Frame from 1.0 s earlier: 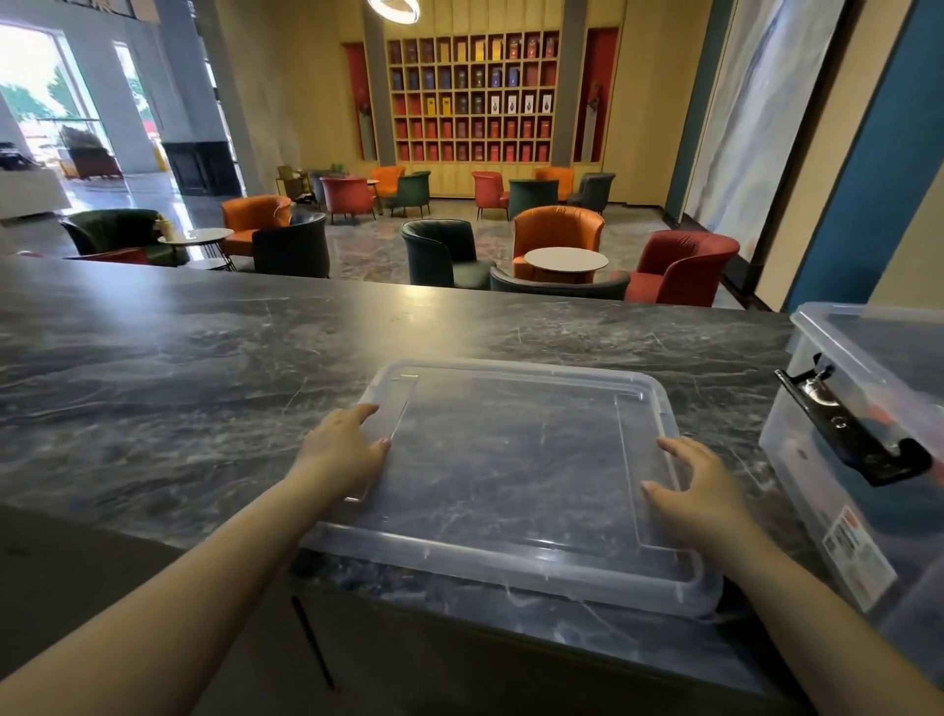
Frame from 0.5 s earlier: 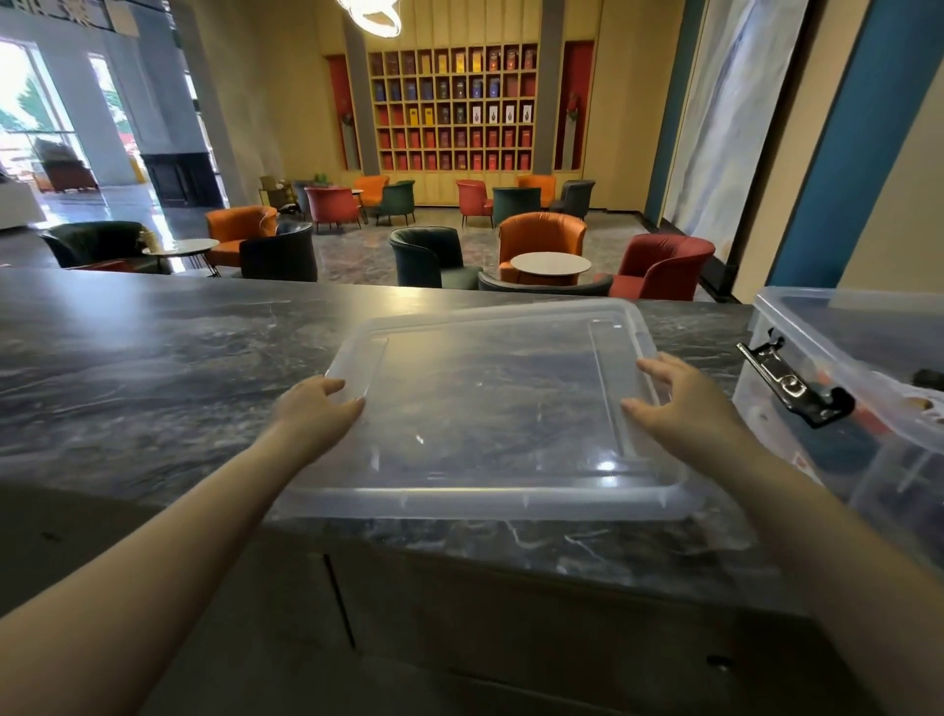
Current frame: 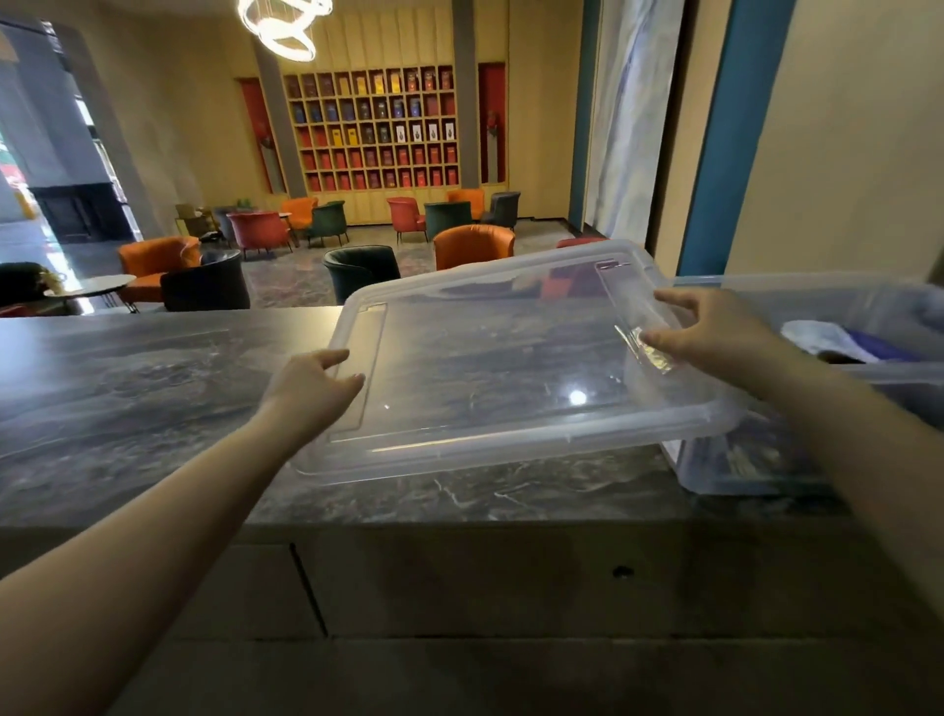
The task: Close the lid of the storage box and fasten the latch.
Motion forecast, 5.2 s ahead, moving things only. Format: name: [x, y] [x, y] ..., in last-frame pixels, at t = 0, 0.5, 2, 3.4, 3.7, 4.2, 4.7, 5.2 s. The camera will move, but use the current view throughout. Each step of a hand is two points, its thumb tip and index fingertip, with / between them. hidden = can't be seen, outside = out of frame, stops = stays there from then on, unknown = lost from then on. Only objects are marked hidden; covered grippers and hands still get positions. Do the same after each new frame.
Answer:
clear plastic lid: [504, 362] [759, 313] [819, 327] [834, 327] [830, 330] [876, 344] outside outside
clear storage box with black latches: [819, 391] [819, 391] [819, 391] [819, 391] [841, 415] [878, 438] outside outside
left hand: [365, 373]/[350, 349] [599, 309]/[592, 288] [672, 320]/[640, 294] [720, 320]/[671, 276] [714, 317]/[672, 286] [727, 312]/[700, 286] [817, 327]/[808, 291] outside
right hand: [636, 331]/[654, 282] [926, 294]/[930, 255] outside outside outside/[943, 289] outside outside unknown

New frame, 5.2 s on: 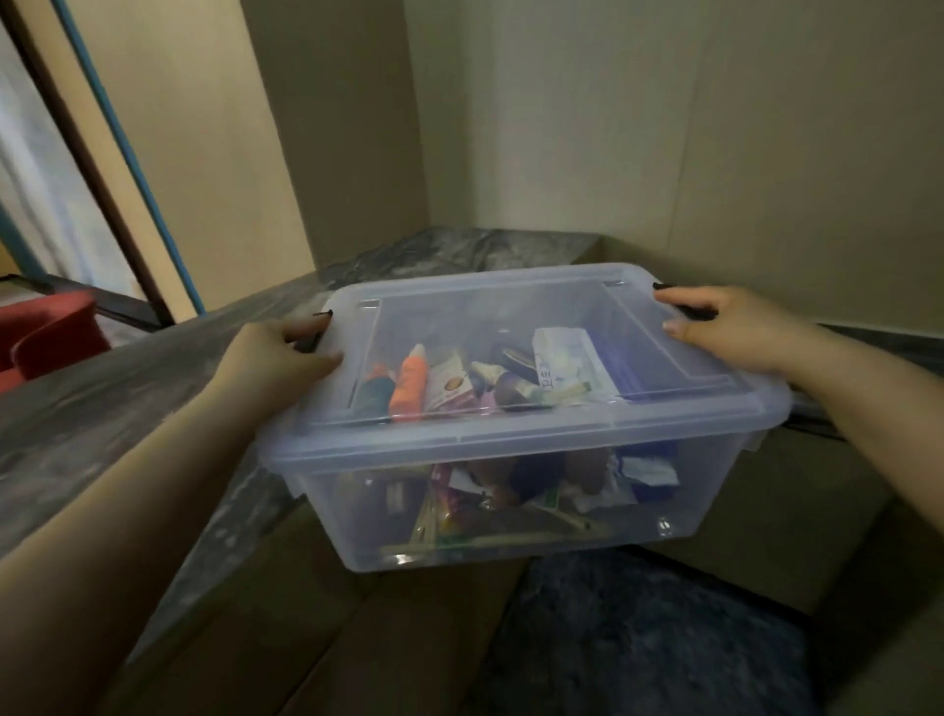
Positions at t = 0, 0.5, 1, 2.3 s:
clear plastic lid: [509, 354] [698, 329] [708, 319] [683, 290]
clear storage box with black latches: [519, 458] [698, 410] [698, 384] [675, 328]
left hand: [341, 352]/[330, 309] [572, 321]/[559, 294] [612, 301]/[605, 283] [625, 279]/[616, 267]
right hand: [663, 320]/[650, 286] [839, 305]/[831, 277] [820, 314]/[821, 292] [750, 294]/[756, 283]

